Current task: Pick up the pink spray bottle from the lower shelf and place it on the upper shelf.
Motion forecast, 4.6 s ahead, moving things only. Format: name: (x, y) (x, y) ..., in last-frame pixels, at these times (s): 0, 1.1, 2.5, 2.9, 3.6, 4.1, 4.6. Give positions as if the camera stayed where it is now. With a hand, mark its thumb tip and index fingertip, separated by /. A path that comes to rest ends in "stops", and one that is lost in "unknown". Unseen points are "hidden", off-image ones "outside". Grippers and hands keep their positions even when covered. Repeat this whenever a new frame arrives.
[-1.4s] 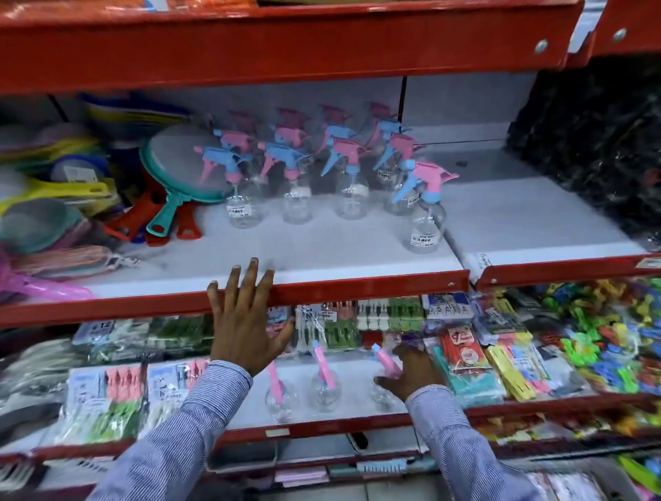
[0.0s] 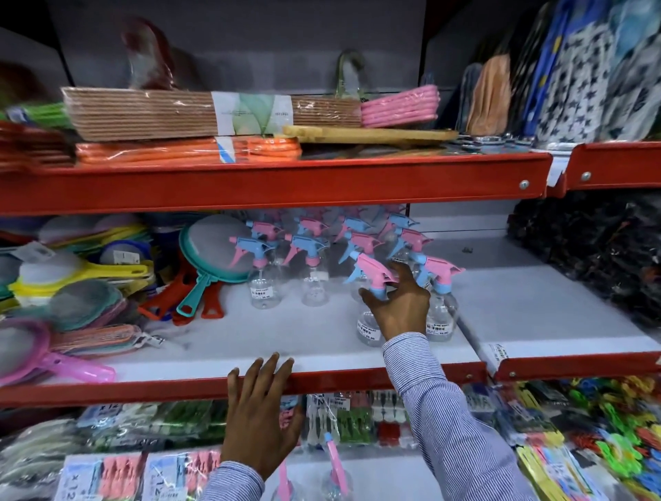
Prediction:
clear spray bottle with pink head: (337, 473) (337, 473) (300, 311) (298, 305) (304, 305) stops
left hand: (300, 415)/(290, 370) (291, 409)/(284, 358) (236, 418)/(235, 366) (236, 418)/(236, 366) (238, 416)/(237, 363) (217, 409)/(210, 360) (200, 406)/(194, 364)
right hand: (358, 292)/(385, 266) (378, 313)/(405, 287) (290, 304)/(305, 293) (291, 297)/(323, 269) (301, 295)/(332, 261) (310, 368)/(315, 349) (267, 500)/(285, 479)

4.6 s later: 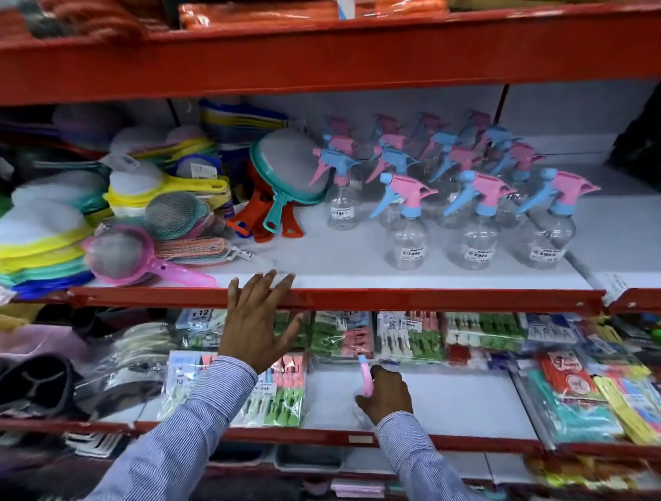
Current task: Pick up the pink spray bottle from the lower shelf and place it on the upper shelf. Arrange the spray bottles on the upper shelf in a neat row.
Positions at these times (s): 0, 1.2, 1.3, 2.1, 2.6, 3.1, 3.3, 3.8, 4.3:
clear spray bottle with pink head: (366, 394) (333, 223) (333, 223) (332, 223) (336, 222) (340, 225) stops
left hand: (302, 314)/(289, 277) (275, 299)/(270, 287) (275, 298)/(271, 287) (283, 289)/(273, 277) (337, 257)/(326, 230) (338, 255)/(322, 228) (341, 247)/(336, 233) (406, 256)/(389, 232) (399, 253)/(385, 233)
right hand: (356, 399)/(369, 384) (331, 213)/(346, 184) (333, 214)/(349, 174) (349, 247)/(358, 212) (347, 254)/(353, 234) (349, 256)/(361, 236) (399, 267)/(402, 257) (421, 255)/(427, 234) (435, 258)/(438, 240)

